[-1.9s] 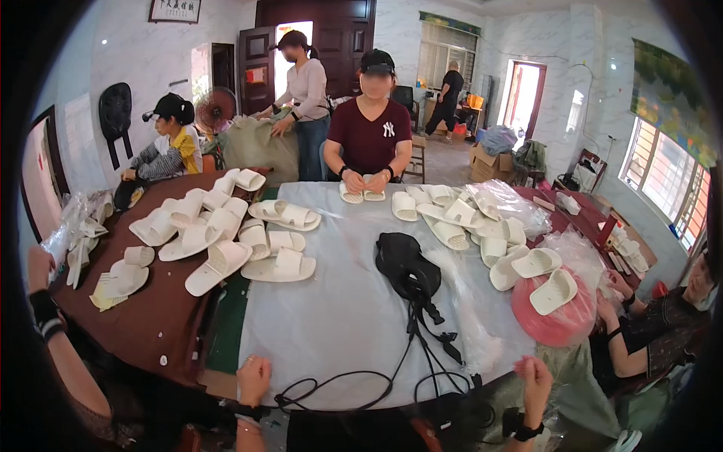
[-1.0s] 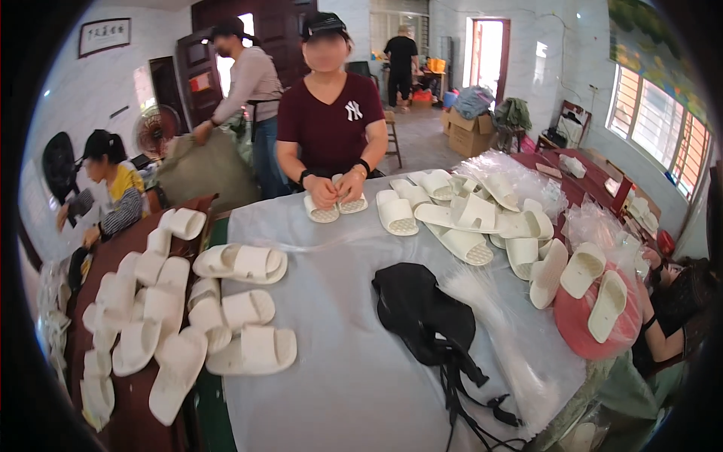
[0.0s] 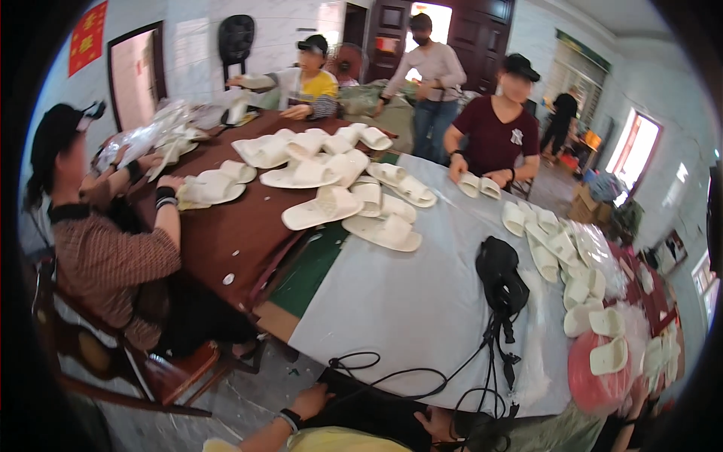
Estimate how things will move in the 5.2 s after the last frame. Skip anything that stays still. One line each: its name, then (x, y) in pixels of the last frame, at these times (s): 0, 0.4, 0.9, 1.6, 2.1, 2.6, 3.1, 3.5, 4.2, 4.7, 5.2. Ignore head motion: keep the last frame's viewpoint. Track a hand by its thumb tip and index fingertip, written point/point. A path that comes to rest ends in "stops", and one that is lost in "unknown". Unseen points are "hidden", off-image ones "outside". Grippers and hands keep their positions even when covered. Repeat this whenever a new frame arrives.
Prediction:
white slide slipper: (383, 233) (383, 233) (383, 233) (383, 233) (383, 233) (383, 233) (409, 249) (407, 259) (437, 357) (428, 356) (457, 338)
white slide slipper: (391, 208) (391, 208) (391, 208) (391, 208) (391, 208) (391, 208) (391, 208) (391, 208) (391, 208) (448, 311) (419, 331)
left hand: (337, 395)/(324, 390) (326, 402)/(321, 401) (295, 385)/(293, 386) (423, 374)/(421, 391) (422, 393)/(413, 409) (389, 309)/(387, 304) (419, 270)/(409, 270) (413, 264)/(401, 260) (438, 337)/(443, 334) (419, 317)/(425, 289) (399, 371)/(392, 349)
right hand: (420, 414)/(430, 413) (429, 428)/(430, 426) (509, 435)/(512, 432) (467, 366)/(451, 361) (478, 350)/(468, 349) (539, 369)/(536, 358) (509, 377)/(505, 378) (494, 365)/(487, 368) (481, 368)/(479, 360) (456, 372)/(465, 366) (487, 320)/(491, 309)

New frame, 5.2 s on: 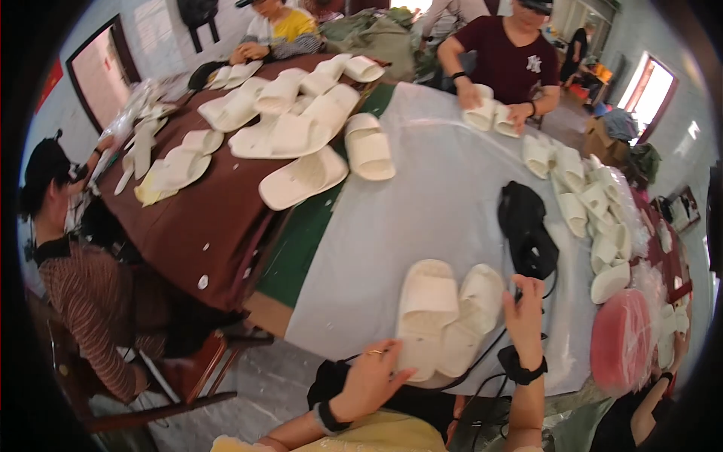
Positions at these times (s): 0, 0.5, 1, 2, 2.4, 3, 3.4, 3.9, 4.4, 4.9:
white slide slipper: (427, 319) (423, 322) (423, 322) (423, 322) (423, 322) (423, 322) (423, 322) (423, 322) (423, 318) (419, 300)
left hand: (407, 368)/(397, 343) (326, 330)/(326, 320) (351, 317)/(347, 312) (418, 213)/(416, 210) (415, 207)/(410, 207) (283, 288)/(279, 287) (206, 284)/(200, 288) (207, 300)/(213, 305) (407, 380)/(411, 355) (390, 358)/(391, 340)
right hand: (507, 300)/(512, 286) (495, 354)/(491, 355) (483, 357)/(481, 355) (483, 357)/(480, 352) (483, 356)/(481, 351) (485, 355)/(485, 349) (484, 355)/(486, 348) (485, 356)/(487, 349) (501, 352)/(501, 346) (483, 323)/(501, 307)

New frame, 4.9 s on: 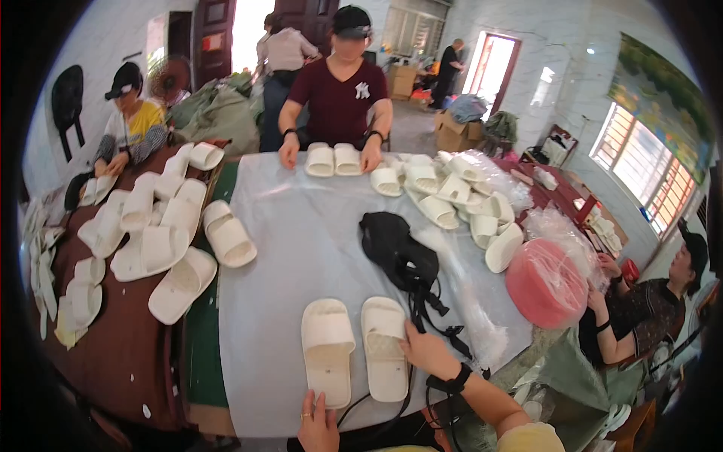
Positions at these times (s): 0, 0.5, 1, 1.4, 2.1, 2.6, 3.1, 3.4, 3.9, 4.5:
white slide slipper: (385, 348) (374, 348) (377, 347) (373, 348) (450, 301) (527, 246) (514, 246) stops
white slide slipper: (329, 351) (325, 354) (327, 353) (325, 354) (400, 317) (501, 245) (486, 246) stops
white slide slipper: (183, 285) (183, 285) (183, 285) (183, 285) (183, 285) (183, 285) (183, 285) (183, 285) (183, 285) (212, 307)
left hand: (333, 411)/(325, 396) (343, 433)/(332, 416) (299, 426)/(312, 433) (292, 406)/(288, 405) (291, 407)/(287, 409) (289, 403)/(284, 406) (340, 417)/(349, 422) (362, 424)/(368, 426) (212, 341)/(200, 333) (211, 346)/(213, 333)
right hand: (400, 343)/(409, 322) (366, 379)/(362, 387) (352, 404)/(343, 379) (346, 361)/(362, 337) (434, 319)/(437, 319) (493, 258)/(491, 252) (361, 406)/(340, 403) (414, 361)/(400, 369) (405, 369)/(412, 376) (401, 374)/(408, 382)

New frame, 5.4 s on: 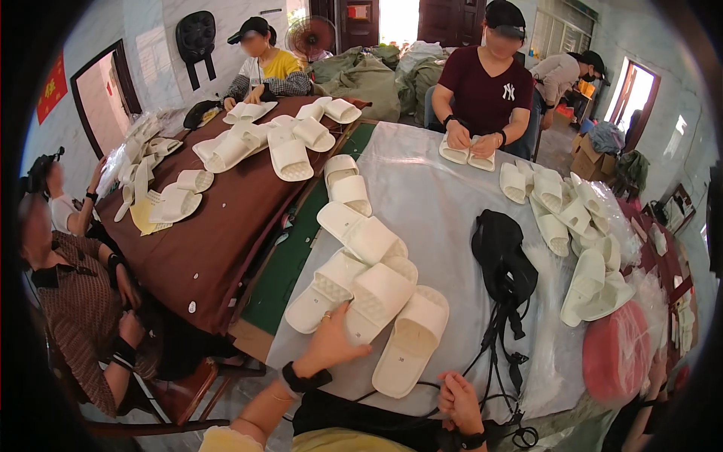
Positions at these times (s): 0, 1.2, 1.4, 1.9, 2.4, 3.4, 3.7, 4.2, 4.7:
white slide slipper: (411, 341) (411, 341) (400, 334) (439, 340) (444, 344) stops
white slide slipper: (325, 290) (346, 288) (348, 302) (385, 346) stops
white slide slipper: (377, 299) (257, 190) stops
thin clear plastic tie: hidden hidden hidden hidden hidden hidden (396, 416) (419, 389) (441, 347)
left hand: (365, 343)/(344, 302) (337, 316)/(319, 281) (348, 340)/(327, 305) (389, 384)/(367, 358) (422, 413)/(434, 417) (283, 351)/(301, 367) (299, 352)/(349, 354) (382, 389)/(393, 384) (423, 377)/(431, 380)
right hand: (450, 377)/(441, 380) (444, 378)/(436, 380) (418, 378)/(414, 381) (451, 388)/(456, 383) (474, 362)/(459, 364) (467, 372)/(451, 371) (459, 380)/(444, 381) (454, 376)/(455, 374) (450, 315)/(451, 317)

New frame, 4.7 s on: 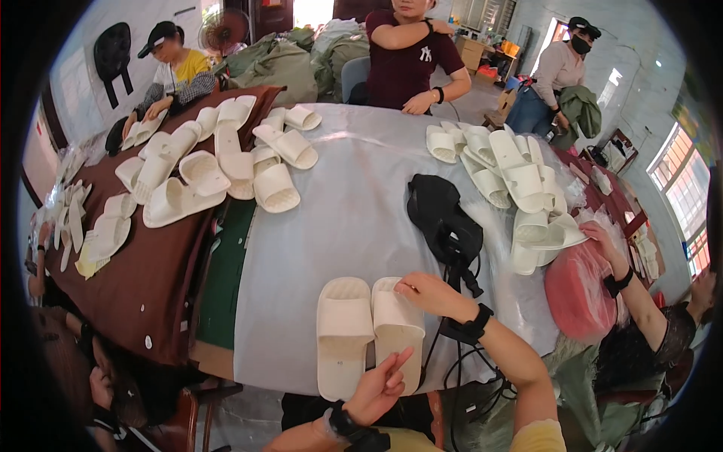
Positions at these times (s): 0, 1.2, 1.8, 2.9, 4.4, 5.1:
white slide slipper: (345, 337) (345, 337) (345, 337) (337, 329) (327, 326) (358, 331)
left hand: (392, 356)/(401, 357) (363, 413)/(371, 387) (325, 384)/(335, 379) (348, 323)/(346, 326) (314, 343)/(317, 345) (328, 340)/(332, 339)
right hand: (401, 287)/(403, 289) (431, 260)/(425, 257) (433, 268)/(425, 261) (351, 297)/(347, 295) (370, 351)/(359, 327) (360, 401)/(357, 373)

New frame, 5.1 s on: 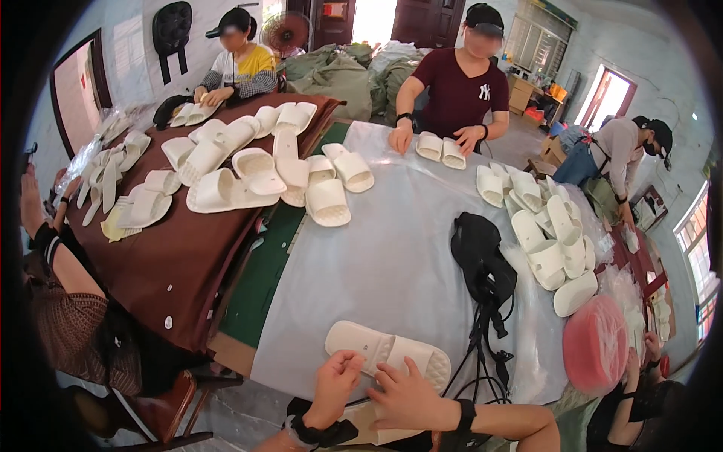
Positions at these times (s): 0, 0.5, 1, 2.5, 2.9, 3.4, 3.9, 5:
white slide slipper: (387, 354) (417, 334) (441, 323) (433, 353) stops
thin clear plastic tie: hidden hidden (420, 358) (400, 361) stops
left hand: (358, 358)/(361, 357) (404, 349)/(401, 345) (410, 361)/(409, 355) (390, 357)/(394, 354) (393, 360)/(397, 355) (393, 363)/(396, 357) (389, 363)/(391, 353) (395, 368)/(400, 363)
right hand: (374, 419)/(377, 393) (394, 375)/(400, 370) (411, 376)/(420, 371) (407, 368)/(411, 360) (408, 365)/(414, 359) (409, 365)/(415, 361) (413, 364)/(418, 361) (405, 367)/(412, 363)

